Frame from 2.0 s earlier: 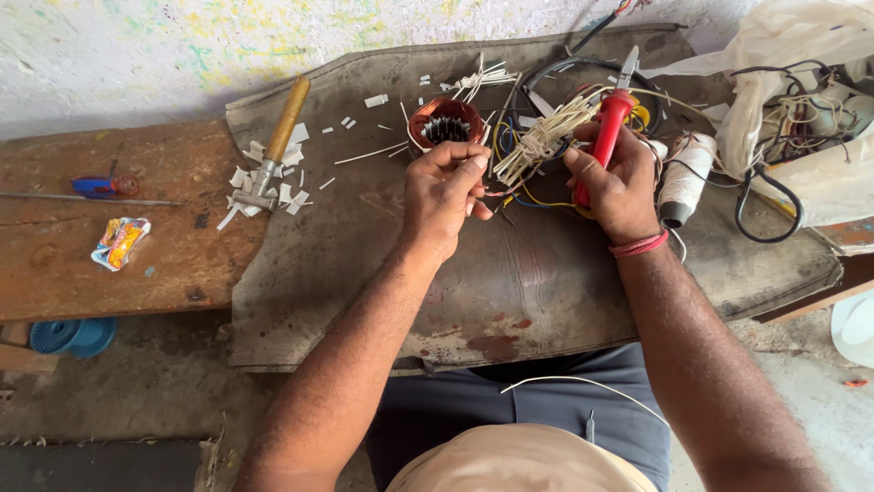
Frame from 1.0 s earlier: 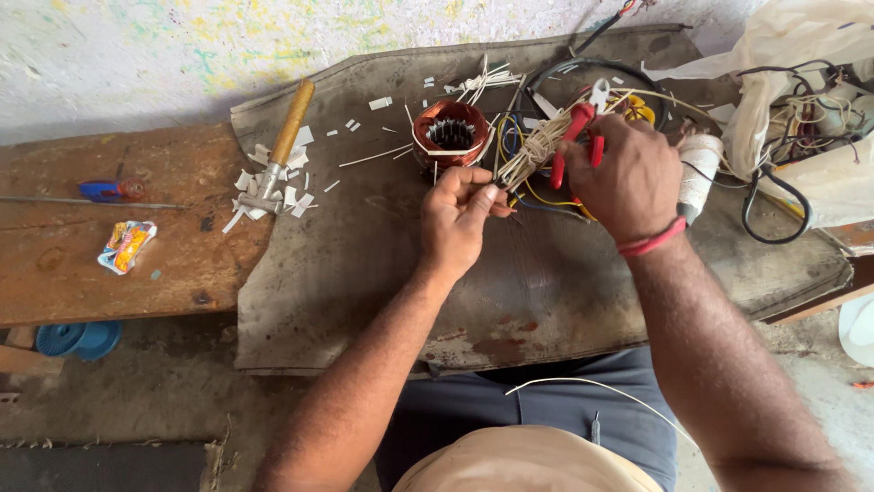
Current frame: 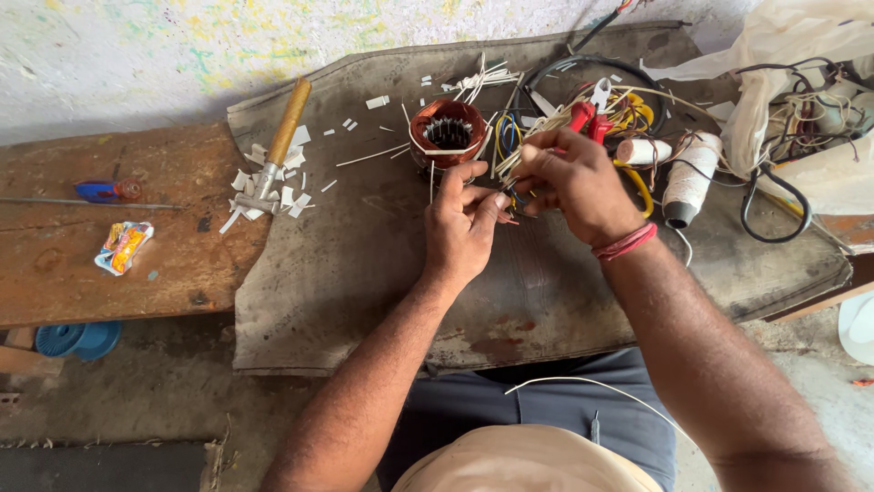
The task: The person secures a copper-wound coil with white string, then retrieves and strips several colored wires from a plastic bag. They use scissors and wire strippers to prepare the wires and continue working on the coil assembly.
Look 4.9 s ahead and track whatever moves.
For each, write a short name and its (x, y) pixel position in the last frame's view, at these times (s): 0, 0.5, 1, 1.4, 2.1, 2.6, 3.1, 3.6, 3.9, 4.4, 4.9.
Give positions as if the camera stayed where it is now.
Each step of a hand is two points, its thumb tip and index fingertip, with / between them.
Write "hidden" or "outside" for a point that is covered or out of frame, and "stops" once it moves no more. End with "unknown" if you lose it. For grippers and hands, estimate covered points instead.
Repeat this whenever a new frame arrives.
red-handled cutting pliers: (589, 118) (589, 118) (580, 117) (599, 104) (545, 162) (544, 164) (548, 165) (545, 166) (549, 167) (674, 83) (647, 102)
twisted red and white wire: (511, 200) (506, 202) (508, 193) (499, 179) (501, 101) (507, 105) (509, 114) (508, 129) (510, 133) (536, 177) (530, 186)
left hand: (498, 195)/(484, 166) (489, 192)/(483, 171) (489, 192)/(489, 176) (477, 176)/(479, 173) (490, 109)/(492, 110) (502, 109)/(499, 111) (509, 113)/(500, 116) (527, 135)/(487, 127) (527, 136)/(487, 133) (498, 142)/(492, 145) (497, 175)/(499, 176)
right hand: (527, 159)/(527, 150) (539, 149)/(545, 134) (540, 174)/(589, 133) (623, 125)/(602, 113) (535, 215)/(524, 181) (536, 220)/(523, 175) (528, 211)/(523, 185) (534, 203)/(522, 184) (537, 204)/(527, 191) (627, 120)/(618, 103) (562, 133)/(568, 89)

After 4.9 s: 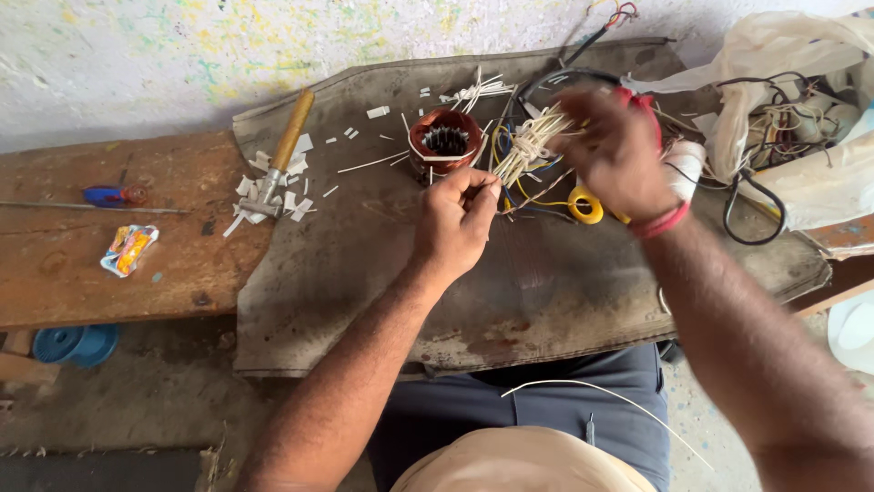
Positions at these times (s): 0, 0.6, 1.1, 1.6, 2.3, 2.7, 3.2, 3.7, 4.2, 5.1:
twisted red and white wire: (526, 200) (511, 195) (513, 186) (516, 188) (508, 119) (499, 77) (361, 67) (519, 97) (668, 24) (624, 41)
yellow and blue wires: (533, 205) (533, 205) (533, 205) (533, 205) (533, 205) (533, 205) (533, 205) (533, 205) (533, 205) (556, 182)
left hand: (495, 189)/(497, 190) (502, 196)/(500, 196) (503, 189)/(501, 192) (507, 192)/(502, 191) (432, 96)/(438, 105) (238, 77)/(247, 88) (124, 100)/(138, 98) (258, 62)/(271, 70) (634, 34)/(633, 21) (548, 207)/(543, 206)
right hand: (556, 151)/(561, 110) (524, 176)/(523, 155) (529, 172)/(535, 155) (531, 177)/(535, 161) (585, 117)/(578, 111) (745, 40)/(735, 45) (776, 18)/(778, 21) (793, 29)/(785, 34) (727, 33)/(718, 40) (572, 164)/(568, 153)

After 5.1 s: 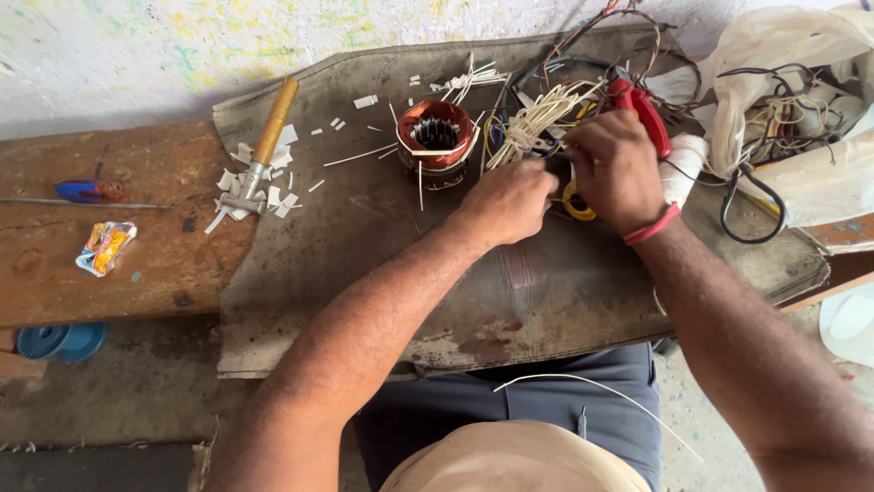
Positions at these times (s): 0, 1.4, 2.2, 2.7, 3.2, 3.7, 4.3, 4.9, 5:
folded green sheet: hidden hidden hidden (506, 143) (551, 109) (458, 52) (411, 80) (369, 109) (369, 109)
grey wire length: hidden hidden hidden hidden (727, 75) (787, 50) (733, 83) (664, 117) (660, 122)
yellow and blue wires: (557, 171) (548, 153) (536, 139) (535, 151) (534, 169) stops
left hand: (547, 196)/(543, 194) (537, 163)/(527, 170) (527, 156)/(520, 160) (540, 175)/(538, 156) (549, 188)/(545, 159) (402, 25)/(392, 21) (394, 62)/(388, 45) (606, 160)/(620, 147) (594, 157)/(607, 145)
right hand: (573, 151)/(570, 139) (545, 147)/(558, 129) (628, 96)/(649, 79) (837, 19)/(839, 36) (766, 46)/(758, 47) (853, 75)/(862, 59) (683, 128)/(690, 128) (654, 173)/(674, 150) (697, 158)/(723, 130)

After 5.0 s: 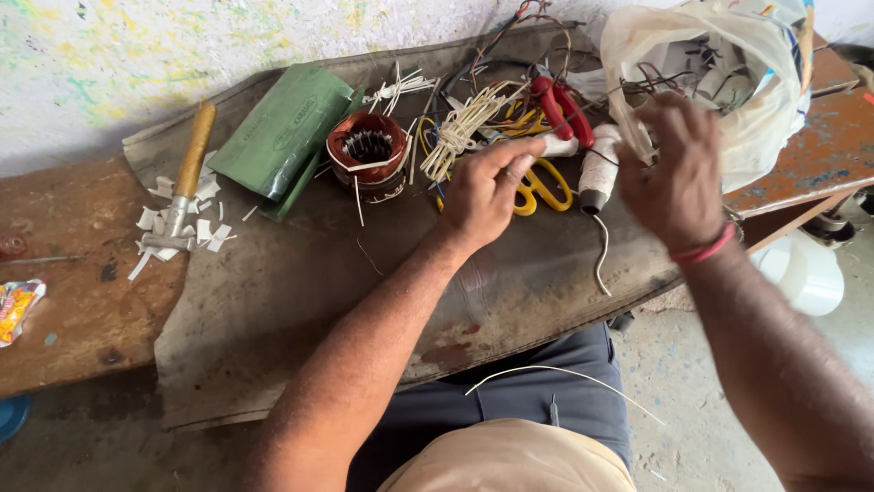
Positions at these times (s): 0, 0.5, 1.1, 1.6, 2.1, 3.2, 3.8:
grey wire length: (580, 116) (581, 144) (573, 217) (585, 219) (523, 176) (439, 199) (476, 231)
tangle of scrap wires: (679, 85) (666, 100) (661, 102) (669, 85) (658, 93) (645, 107) (645, 107)
left hand: (525, 155)/(536, 143) (481, 146)/(510, 139) (550, 289)/(570, 267) (506, 327)/(512, 313) (349, 229)/(394, 232) (293, 203)/(325, 219) (357, 176)/(383, 190)
right hand: (618, 146)/(637, 118) (649, 153)/(658, 126) (614, 139)/(636, 118) (679, 89)/(692, 77) (672, 119)/(674, 94) (567, 174)/(563, 169) (588, 171)/(575, 160)

